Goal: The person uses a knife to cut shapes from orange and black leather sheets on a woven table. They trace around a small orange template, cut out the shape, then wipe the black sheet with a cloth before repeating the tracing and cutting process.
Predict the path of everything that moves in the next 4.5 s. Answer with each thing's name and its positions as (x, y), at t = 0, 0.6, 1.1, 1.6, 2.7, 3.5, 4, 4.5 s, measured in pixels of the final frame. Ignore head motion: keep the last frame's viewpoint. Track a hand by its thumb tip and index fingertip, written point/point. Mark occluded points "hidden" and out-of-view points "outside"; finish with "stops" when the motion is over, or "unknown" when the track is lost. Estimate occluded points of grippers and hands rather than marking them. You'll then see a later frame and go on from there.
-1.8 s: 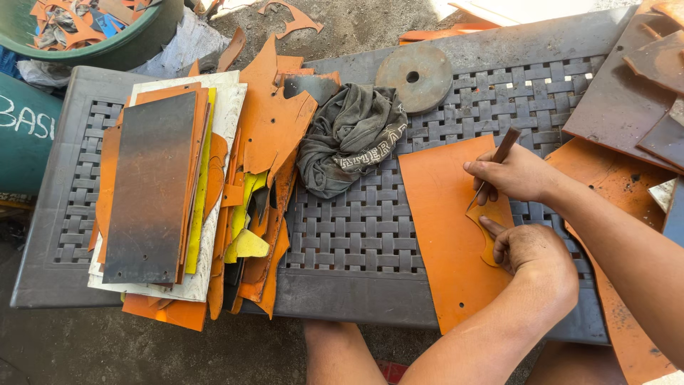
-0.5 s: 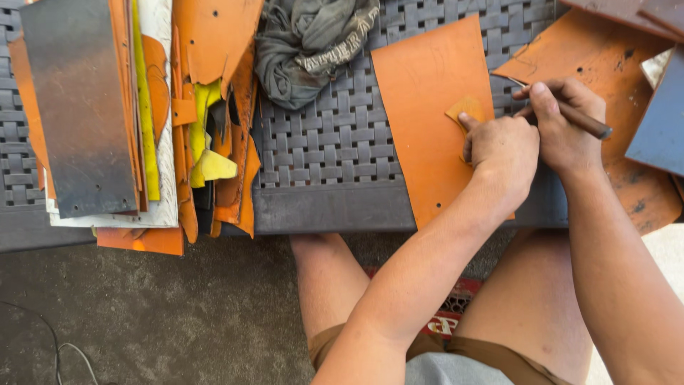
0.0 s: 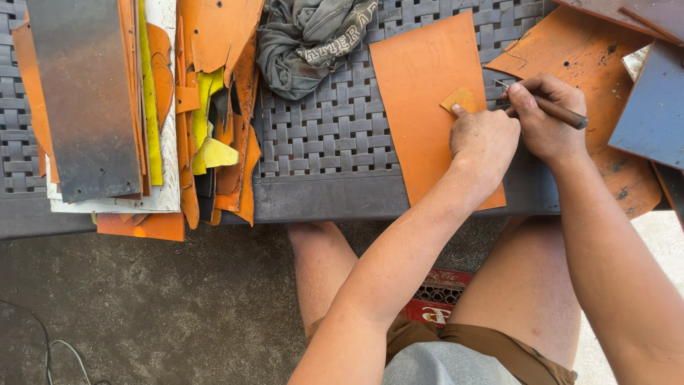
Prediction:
wooden-handled scribing tool: (544, 105) (540, 114) (499, 155) (489, 142) (507, 190) (488, 191) (491, 193) (492, 216)
small curved orange template: (463, 109) (456, 118) (460, 160) (453, 154) (404, 232) (390, 201) (418, 212) (431, 204)
rectangular orange sheet with two holes: (434, 113) (434, 113) (434, 113) (434, 113) (439, 144) (440, 133) (442, 127) (442, 127)
left hand: (492, 138)/(497, 139) (493, 146)/(491, 149) (464, 195)/(460, 174) (452, 173)/(456, 162) (382, 238)/(378, 233) (357, 187)/(364, 190) (392, 206)/(409, 183) (427, 229)/(413, 200)
right hand: (514, 85)/(513, 96) (516, 100)/(513, 102) (479, 151)/(484, 135) (465, 142)/(470, 132) (488, 184)/(491, 165) (480, 184)/(483, 158) (480, 185)/(483, 161) (450, 231)/(454, 192)

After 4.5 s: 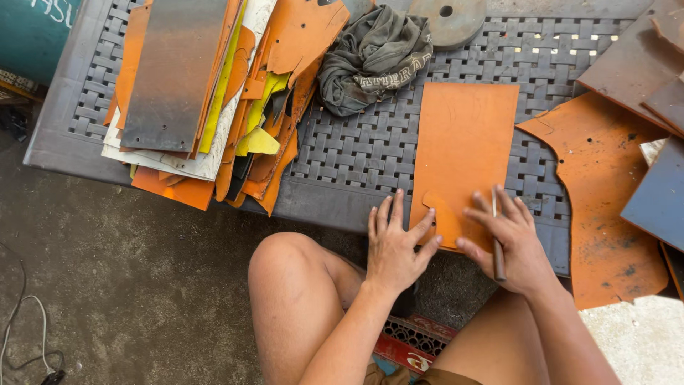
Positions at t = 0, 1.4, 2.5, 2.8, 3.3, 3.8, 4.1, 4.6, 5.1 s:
wooden-handled scribing tool: (497, 236) (489, 238) (492, 241) (492, 241) (494, 245) (494, 241) (492, 239) (484, 244) (531, 225)
small curved orange template: (446, 218) (446, 214) (447, 215) (446, 215) (446, 216) (448, 213) (448, 214) (449, 215) (476, 207)
left hand: (438, 239)/(431, 212) (444, 241)/(426, 197) (449, 240)/(423, 202) (447, 241)/(425, 203) (444, 241)/(440, 206) (444, 239)/(444, 203) (443, 240)/(444, 201) (428, 251)/(441, 198) (415, 214)/(408, 180)
right hand: (459, 243)/(468, 210) (457, 241)/(460, 220) (460, 242)/(462, 223) (459, 245)/(462, 225) (457, 248)/(465, 230) (454, 252)/(464, 225) (452, 253)/(464, 225) (449, 255)/(461, 226) (503, 204)/(503, 203)

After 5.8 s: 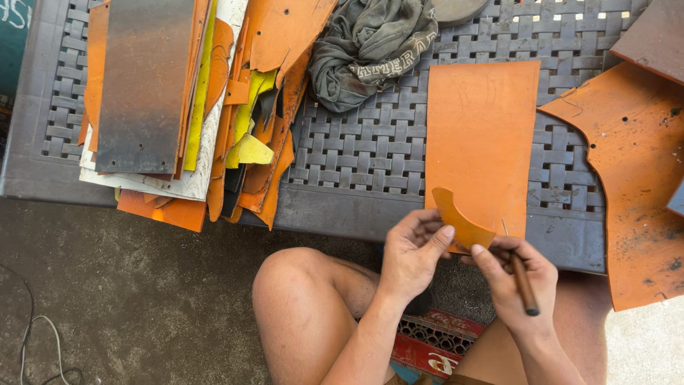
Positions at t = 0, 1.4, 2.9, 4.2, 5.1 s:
wooden-handled scribing tool: (518, 269) (511, 241) stops
left hand: (452, 229)/(450, 215) (463, 252)/(444, 205) (472, 251)/(450, 212) (459, 243)/(448, 207) (457, 245)/(448, 211)
right hand: (484, 247)/(489, 241) (476, 263)/(473, 217) (479, 259)/(475, 222) (483, 256)/(479, 224) (477, 259)/(478, 228)

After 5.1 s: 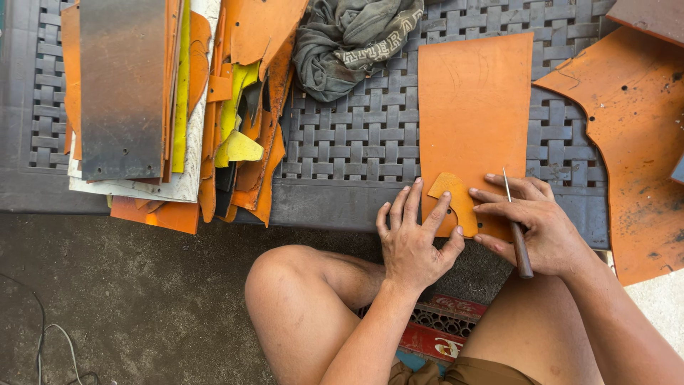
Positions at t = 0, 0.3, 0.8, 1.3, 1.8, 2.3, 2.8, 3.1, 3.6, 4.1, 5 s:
wooden-handled scribing tool: (515, 226) (516, 225) (512, 225) (503, 143) (483, 128) (511, 203) (528, 287) (493, 298) (502, 297) (514, 282) (438, 193)
small curved orange template: (458, 199) (459, 199) (458, 200) (453, 197) (453, 192) (453, 194) (446, 190) (442, 188) (442, 191) (441, 188) (443, 209)
left hand: (457, 231)/(447, 196) (458, 231)/(447, 196) (460, 232)/(448, 198) (460, 239)/(452, 230) (461, 233)/(450, 207) (454, 228)/(447, 214) (464, 210)/(463, 211) (480, 214)/(480, 214) (478, 215)/(478, 215) (471, 214)/(470, 213) (493, 233)/(484, 232)
right hand: (479, 243)/(478, 212) (478, 244)/(477, 212) (480, 243)/(477, 213) (474, 130)/(465, 152) (448, 131)/(455, 154) (479, 181)/(491, 201) (500, 260)/(493, 256) (472, 270)/(474, 265) (474, 269)/(473, 258) (486, 256)/(491, 267) (411, 211)/(440, 219)

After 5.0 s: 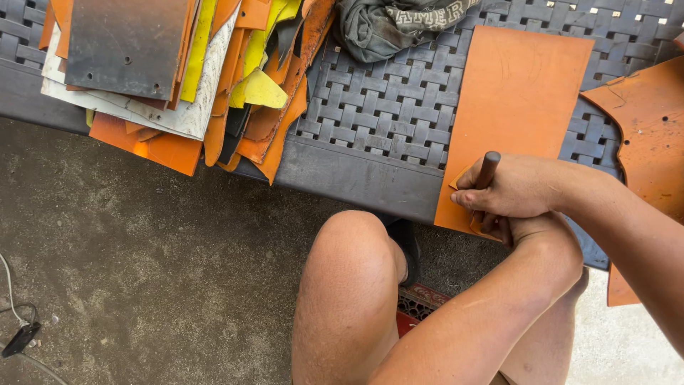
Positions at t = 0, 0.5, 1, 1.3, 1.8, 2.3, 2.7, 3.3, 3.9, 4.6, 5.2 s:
wooden-handled scribing tool: (482, 184) (459, 193) (493, 141) (480, 141) (633, 203) (560, 198) (622, 212) (579, 219) (571, 218) stops
small curved orange template: (468, 203) (475, 220) (478, 206) (474, 206) (476, 201) (446, 184) (510, 203) (541, 184) (546, 176) stops
rectangular orange sheet with two holes: (512, 136) (512, 136) (512, 136) (512, 136) (512, 136) (500, 119) stops
left hand: (517, 236)/(507, 233) (518, 241)/(507, 235) (512, 246)/(502, 237) (518, 247)/(504, 241) (497, 247)/(477, 225) (470, 215)/(434, 199) (488, 174)/(508, 166) (527, 211)/(537, 164) (528, 213)/(541, 157) (523, 197)/(538, 169) (524, 197)/(538, 170)
right hand: (449, 197)/(477, 212) (450, 204)/(456, 201) (456, 141)/(465, 168) (446, 147)/(454, 166) (597, 180)/(603, 177) (538, 193)/(559, 168) (622, 181)/(605, 177) (554, 201)/(565, 187) stops

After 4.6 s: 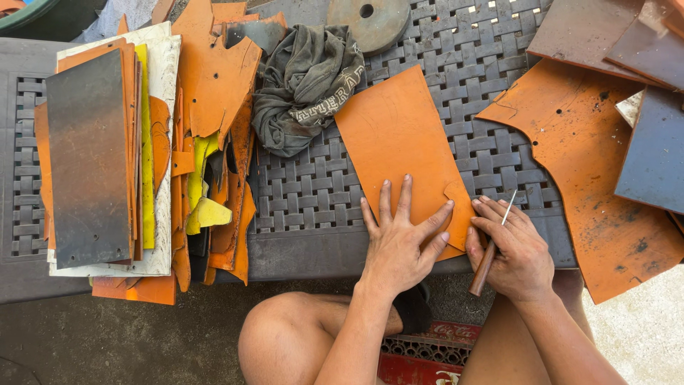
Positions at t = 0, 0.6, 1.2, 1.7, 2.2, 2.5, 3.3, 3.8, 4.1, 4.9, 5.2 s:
wooden-handled scribing tool: (493, 245) (493, 244) (489, 244) (489, 243) (504, 240) (520, 189) (512, 243) (528, 290) (486, 297) (597, 235) (444, 191)
small curved orange template: (460, 217) (461, 214) (459, 209) (458, 208) (461, 209) (461, 214) (461, 216) (456, 215) (453, 211) (447, 203) (452, 239)
left hand: (446, 236)/(451, 207) (448, 236)/(453, 207) (460, 238)/(451, 204) (459, 239)/(450, 204) (454, 232)/(455, 204) (442, 235)/(451, 204) (439, 230)/(450, 205) (448, 229)/(445, 227) (452, 239)/(453, 228) (479, 234)/(480, 232) (476, 240)/(473, 238)
right hand: (471, 229)/(475, 219) (471, 229)/(476, 220) (469, 231)/(474, 217) (467, 234)/(474, 217) (478, 220)/(483, 210) (493, 170)/(474, 182) (488, 218)/(495, 235) (502, 259)/(479, 257) (460, 268)/(452, 259) (575, 199)/(538, 204) (410, 205)/(440, 220)

